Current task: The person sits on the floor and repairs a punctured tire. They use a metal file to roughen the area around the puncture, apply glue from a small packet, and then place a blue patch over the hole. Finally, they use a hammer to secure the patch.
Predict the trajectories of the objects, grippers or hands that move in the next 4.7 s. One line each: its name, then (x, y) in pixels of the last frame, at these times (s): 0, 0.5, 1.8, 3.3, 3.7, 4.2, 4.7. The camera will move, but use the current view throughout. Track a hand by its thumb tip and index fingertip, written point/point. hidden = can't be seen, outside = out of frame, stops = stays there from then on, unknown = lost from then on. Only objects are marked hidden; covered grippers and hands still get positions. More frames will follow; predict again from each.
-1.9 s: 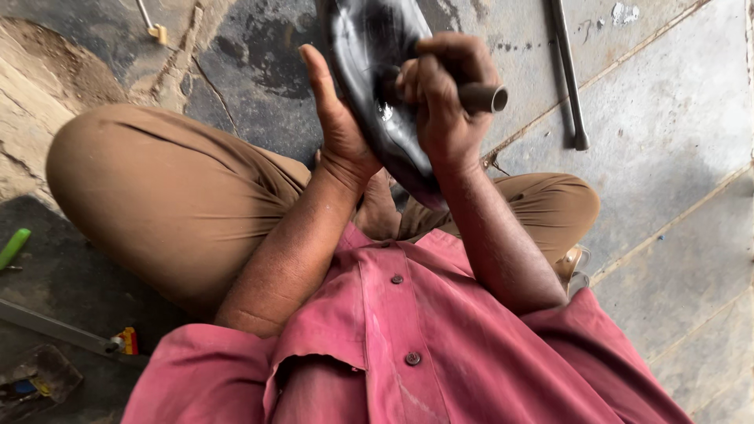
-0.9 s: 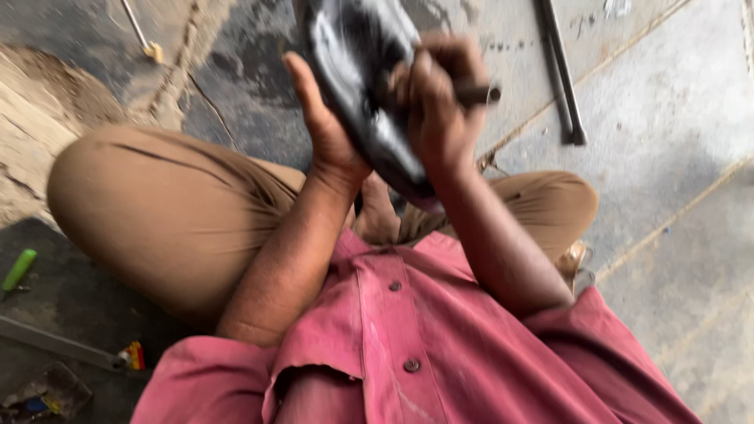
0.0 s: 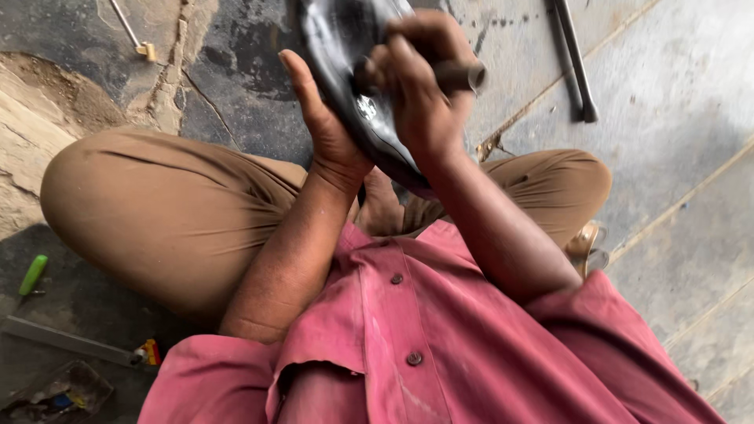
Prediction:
black rubber inner tube: (351, 65) (360, 58) (365, 60) (364, 53) (360, 60) (356, 42) (348, 38)
metal roller tool with pipe handle: (424, 77) (429, 114) (423, 112) (431, 110) (433, 89) (429, 84) (418, 73)
left hand: (285, 65)/(357, 44) (273, 49)/(355, 25) (284, 56)/(363, 28) (282, 47)/(352, 13) (285, 58)/(354, 22) (280, 50)/(355, 14) (288, 63)/(361, 40)
right hand: (402, 47)/(399, 35) (408, 87)/(400, 71) (400, 72)/(398, 64) (410, 73)/(403, 66) (409, 57)/(408, 53) (401, 52)/(400, 64) (390, 49)/(385, 41)

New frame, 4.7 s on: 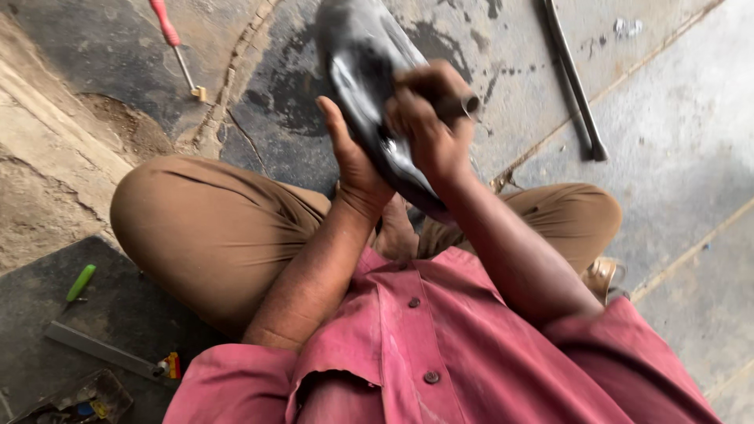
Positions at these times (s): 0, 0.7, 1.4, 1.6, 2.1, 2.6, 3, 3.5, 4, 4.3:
black rubber inner tube: (371, 85) (369, 81) (395, 87) (412, 90) (400, 76) (381, 106) (371, 93) (422, 112) (437, 115) (436, 117)
metal roller tool with pipe handle: (434, 113) (428, 112) (459, 96) (478, 104) (292, 209) (198, 310) (93, 312) stops
left hand: (319, 105)/(383, 86) (317, 105)/(382, 85) (343, 95)/(407, 78) (365, 83)/(408, 72) (357, 78)/(405, 76) (307, 124)/(349, 135) (376, 105)/(385, 133) (405, 104)/(412, 120) (439, 151)/(439, 126) (435, 152)/(438, 128)
right hand: (407, 94)/(403, 87) (402, 91)/(398, 79) (429, 82)/(431, 79) (437, 92)/(437, 102) (158, 374)/(154, 285) (156, 394)/(113, 383) (291, 214)/(271, 203) (442, 159)/(438, 146) (453, 158)/(449, 149) (453, 159)/(448, 150)

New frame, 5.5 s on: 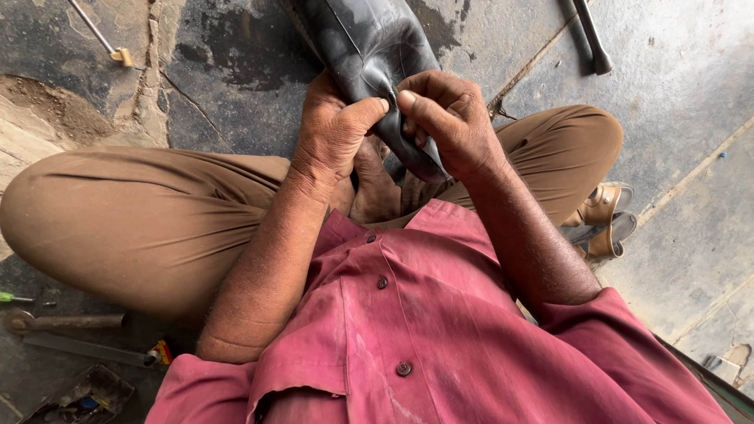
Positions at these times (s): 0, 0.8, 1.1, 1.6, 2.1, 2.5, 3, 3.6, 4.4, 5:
black rubber inner tube: (377, 65) (355, 47) (360, 37) (347, 53) (352, 57) (342, 41) (331, 40) (345, 92) (347, 95) (353, 93)
left hand: (383, 104)/(381, 78) (334, 78)/(342, 64) (324, 52)/(330, 22) outside/(250, 6) (348, 70)/outside (286, 20)/outside outside (362, 165)/(357, 93) (280, 71)/(218, 88) (284, 71)/(233, 89)
right hand: (405, 98)/(397, 98) (458, 85)/(468, 47) (418, 134)/(455, 41) (408, 61)/outside (404, 76)/(412, 18) (423, 55)/(431, 4) outside (438, 58)/(436, 25) (376, 59)/(452, 19) (397, 45)/(457, 30)

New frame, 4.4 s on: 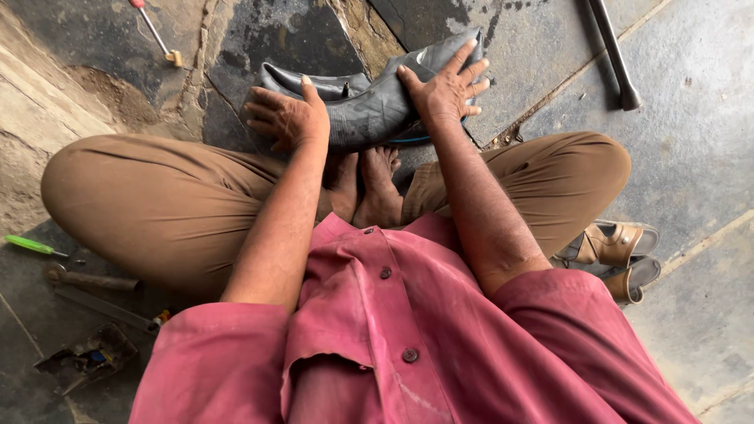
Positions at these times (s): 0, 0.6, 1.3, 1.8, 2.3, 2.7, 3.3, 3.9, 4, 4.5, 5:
black rubber inner tube: (368, 104) (374, 103) (375, 100) (375, 99) (372, 102) (371, 103) (369, 106) (368, 106) (368, 105) (374, 108) (366, 132)
left hand: (307, 76)/(248, 87) (311, 76)/(262, 90) (315, 77)/(266, 88) (316, 75)/(268, 87) (320, 75)/(270, 86) (323, 76)/(272, 88) (324, 77)/(274, 88) (322, 76)/(272, 87) (323, 76)/(273, 87) (334, 81)/(287, 91) (324, 105)/(292, 111)
right hand: (399, 72)/(476, 40) (420, 61)/(480, 51) (426, 58)/(477, 48) (424, 57)/(475, 49) (423, 57)/(474, 50) (424, 59)/(475, 50) (423, 60)/(473, 50) (421, 61)/(472, 50) (421, 61)/(473, 50) (426, 65)/(474, 55) (373, 130)/(391, 103)

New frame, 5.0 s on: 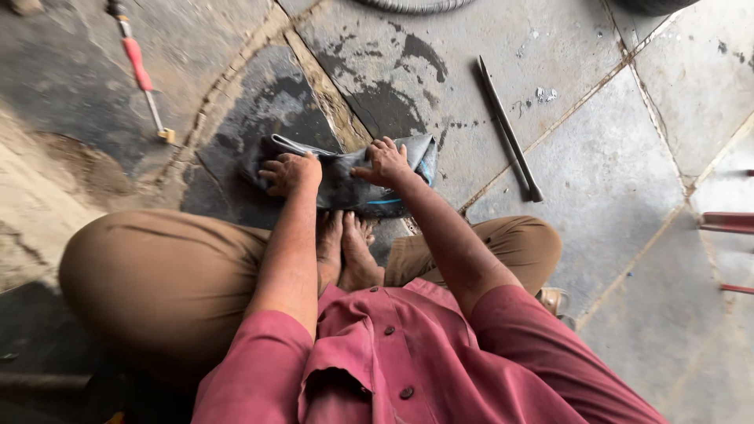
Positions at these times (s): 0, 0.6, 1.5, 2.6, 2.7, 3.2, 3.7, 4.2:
black rubber inner tube: (345, 177) (342, 160) outside (559, 30) (555, 40) (492, 120) (490, 141) (480, 152)
left hand: (309, 150)/(274, 154) (273, 129)/(251, 98) (385, 98)/(354, 64) outside outside (527, 14)/(448, 20) (512, 70)/(482, 73) (504, 86)/(503, 97)
right hand: (352, 175)/(368, 152) (351, 170)/(355, 140) outside outside (661, 17)/outside (572, 111)/(535, 95) (589, 120)/(550, 94) (620, 124)/(581, 107)

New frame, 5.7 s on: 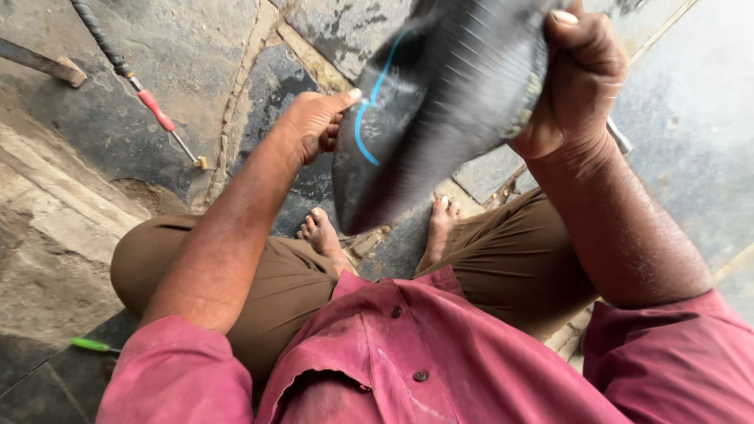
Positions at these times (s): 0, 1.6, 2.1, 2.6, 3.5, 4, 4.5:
black rubber inner tube: (436, 106) (392, 129) (397, 138) (438, 154) (440, 69) (389, 93) (355, 108)
left hand: (355, 94)/(353, 110) (63, 88)/(65, 98) unknown
right hand: (558, 20)/(540, 13) (556, 21)/(500, 41) (573, 28)/(515, 37) outside outside (425, 48)/(413, 31) (376, 151)/(381, 134)

